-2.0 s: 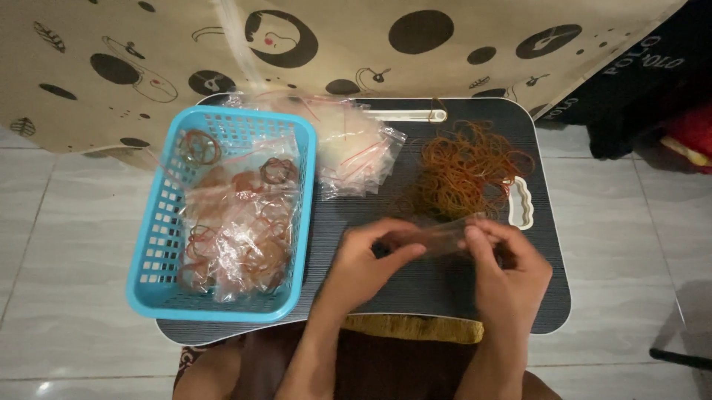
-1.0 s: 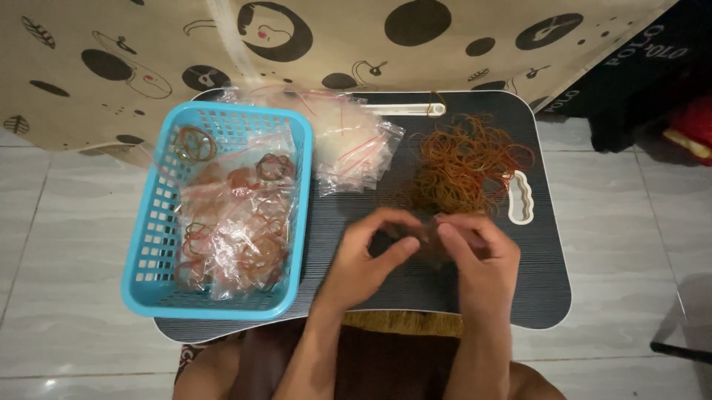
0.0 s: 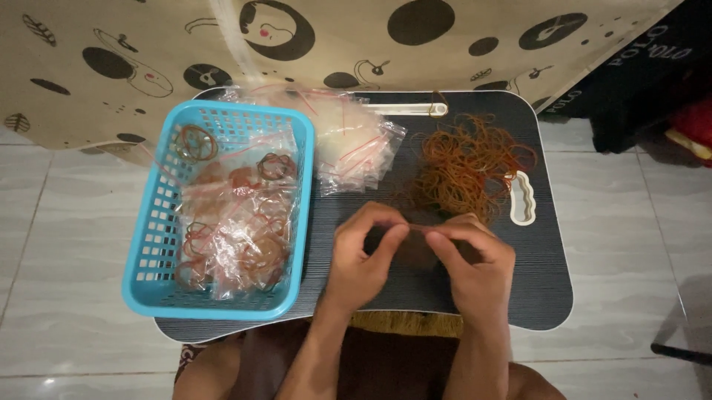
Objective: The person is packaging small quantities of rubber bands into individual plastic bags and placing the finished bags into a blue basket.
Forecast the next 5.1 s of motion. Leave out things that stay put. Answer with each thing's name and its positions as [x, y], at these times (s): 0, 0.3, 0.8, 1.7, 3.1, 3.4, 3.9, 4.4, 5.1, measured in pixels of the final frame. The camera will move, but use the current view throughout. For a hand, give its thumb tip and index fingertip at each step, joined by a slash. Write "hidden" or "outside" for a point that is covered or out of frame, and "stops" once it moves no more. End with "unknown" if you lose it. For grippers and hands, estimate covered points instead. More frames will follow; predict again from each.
small clear zip bag: [419, 247] [423, 249] [237, 193] [261, 208] stops
small clear zip bag: hidden hidden hidden [363, 195] [398, 197] [387, 202] [410, 223] [394, 228] [383, 236]
left hand: [405, 224]/[407, 226] [410, 225]/[410, 228] [208, 210]/[180, 184] [344, 211]/[348, 200] [393, 218]/[393, 215] [376, 219]/[374, 200] [409, 244]/[422, 190] [403, 233]/[406, 202] [396, 237]/[394, 220]
right hand: [428, 233]/[428, 233] [438, 229]/[433, 224] [447, 217]/[442, 218] [388, 210]/[390, 196] [416, 212]/[420, 208] [411, 214]/[412, 210] [430, 224]/[431, 214] [402, 228]/[412, 235] [478, 224]/[494, 223]

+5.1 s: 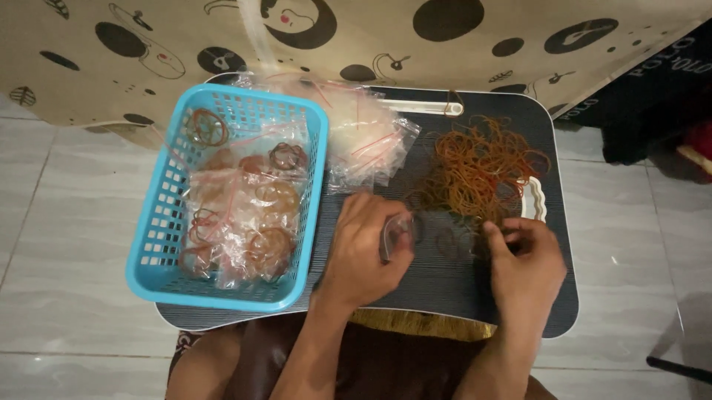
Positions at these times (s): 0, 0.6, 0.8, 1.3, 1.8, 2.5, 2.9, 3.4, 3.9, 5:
small clear zip bag: [396, 234] [394, 228] [396, 226] [399, 229] [404, 242] [402, 238] [385, 216] [387, 217] [388, 218] [399, 224]
brown rubber band: [485, 231] [484, 222] [437, 233] [404, 229] hidden hidden hidden hidden hidden hidden
brown rubber band: hidden hidden hidden hidden hidden hidden [460, 196] [458, 202] [473, 208] [408, 225]
left hand: [409, 236]/[409, 219] [419, 228]/[405, 219] [418, 227]/[407, 218] [394, 232]/[405, 221] [402, 239]/[415, 240] [399, 230]/[414, 231] [406, 206]/[397, 205] [407, 204]/[398, 209] [414, 207]/[400, 210] [407, 216]/[406, 210]
right hand: [490, 228]/[506, 228] [494, 216]/[502, 216] [443, 234]/[453, 223] [417, 238]/[403, 236] [414, 270]/[412, 275] [417, 262]/[408, 264] [456, 197]/[466, 195] [458, 203]/[465, 205] [477, 202]/[486, 202] [411, 225]/[418, 214]

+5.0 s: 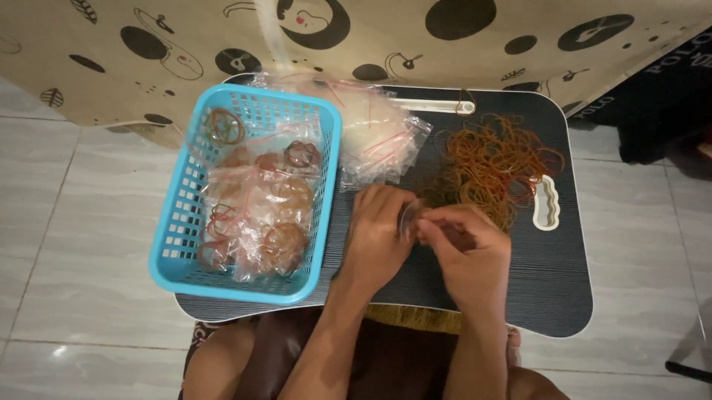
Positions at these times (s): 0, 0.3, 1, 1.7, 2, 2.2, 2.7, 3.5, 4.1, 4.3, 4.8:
brown rubber band: hidden hidden hidden hidden hidden [463, 206] [475, 214] [450, 214] hidden hidden hidden
left hand: [416, 214]/[416, 207] [406, 221]/[417, 215] [423, 221]/[424, 222] [422, 219]/[422, 220] [424, 205]/[412, 208] [422, 206]/[412, 208] [423, 206]/[412, 209] [425, 209]/[416, 210] [410, 221]/[421, 221] [424, 236]/[430, 236] [407, 220]/[422, 219]
right hand: [421, 222]/[427, 212] [410, 232]/[405, 224] [396, 242]/[401, 248] [407, 241]/[404, 222] [473, 218]/[482, 197] [464, 212]/[466, 203] [475, 207]/[487, 207] [457, 220]/[466, 214] [434, 256]/[403, 221] [426, 262]/[421, 264] [422, 247]/[402, 242]

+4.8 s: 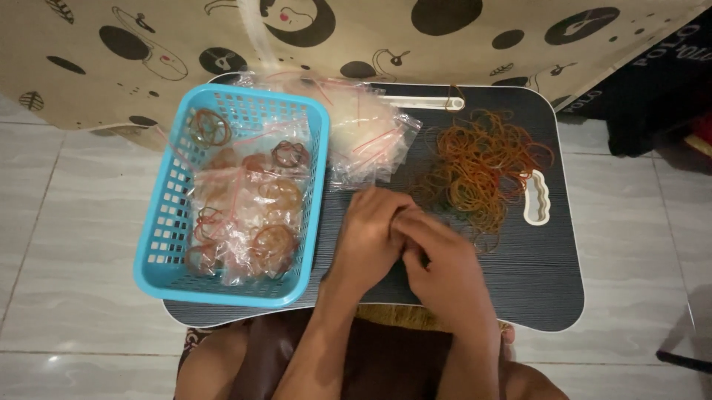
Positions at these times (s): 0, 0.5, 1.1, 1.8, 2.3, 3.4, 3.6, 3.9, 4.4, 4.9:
small clear zip bag: hidden [391, 233] [372, 207] [393, 215] [404, 220] hidden hidden hidden [396, 219] [396, 218]
brown rubber band: hidden hidden [459, 214] [448, 219] [429, 221] hidden hidden hidden hidden hidden
left hand: [398, 219]/[412, 217] [403, 194]/[413, 208] [403, 194]/[390, 204] [419, 206]/[405, 211] [421, 213]/[409, 210] [415, 233]/[421, 231] [420, 227]/[421, 230] [411, 231]/[422, 227] [417, 209]/[407, 207] [420, 207]/[408, 211]
right hand: [413, 246]/[393, 241] [406, 222]/[404, 207] [460, 221]/[464, 214] [453, 219]/[459, 216] [437, 223]/[440, 219] [419, 256]/[408, 259] [423, 257]/[418, 266] [422, 259]/[415, 258] [453, 222]/[443, 216] [489, 212]/[495, 209]

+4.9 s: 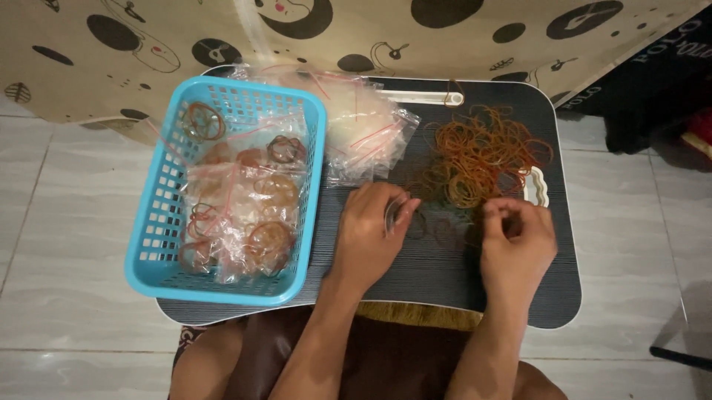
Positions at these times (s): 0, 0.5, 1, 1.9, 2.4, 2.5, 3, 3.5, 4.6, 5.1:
small clear zip bag: [395, 214] [397, 214] [406, 223] [402, 224] hidden hidden hidden [442, 234] [457, 231] [439, 238]
brown rubber band: [486, 209] [492, 209] [412, 221] hidden hidden hidden hidden hidden hidden hidden
left hand: [419, 203]/[407, 207] [420, 203]/[407, 206] [414, 216]/[416, 207] [400, 220]/[411, 216] [414, 239]/[427, 237] [431, 233]/[429, 232] [436, 236]/[431, 238] [448, 244]/[454, 243] [457, 254]/[450, 234] [437, 219]/[435, 215]
right hand: [488, 208]/[494, 205] [499, 203]/[511, 206] [417, 221]/[419, 220] [413, 238]/[402, 213] [421, 261]/[414, 264] [424, 260]/[411, 259] [425, 270]/[421, 271] [458, 229]/[462, 228] [461, 207]/[463, 200] [435, 222]/[441, 214]

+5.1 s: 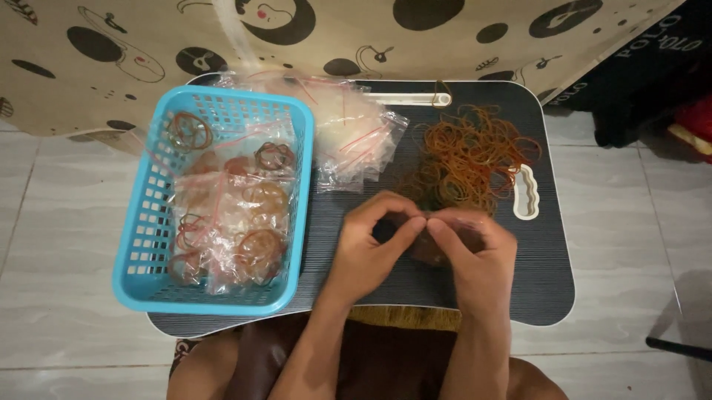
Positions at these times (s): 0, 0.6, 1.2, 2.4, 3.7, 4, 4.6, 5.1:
small clear zip bag: [428, 239] [419, 233] [422, 229] [242, 204] [213, 196] stops
small clear zip bag: hidden hidden hidden hidden [393, 179] [421, 182] [415, 188] [411, 190]
left hand: [424, 220]/[423, 216] [407, 209]/[411, 214] [408, 206]/[416, 212] [229, 202]/[223, 205] [404, 211]/[389, 195] [402, 206]/[404, 204] [398, 204]/[403, 205] [386, 215]/[386, 205]
right hand: [424, 222]/[429, 214] [431, 222]/[437, 215] [444, 207]/[439, 209] [402, 206]/[398, 211] [420, 206]/[413, 199] [405, 210]/[410, 198] [406, 210]/[411, 202] [416, 207]/[413, 203]

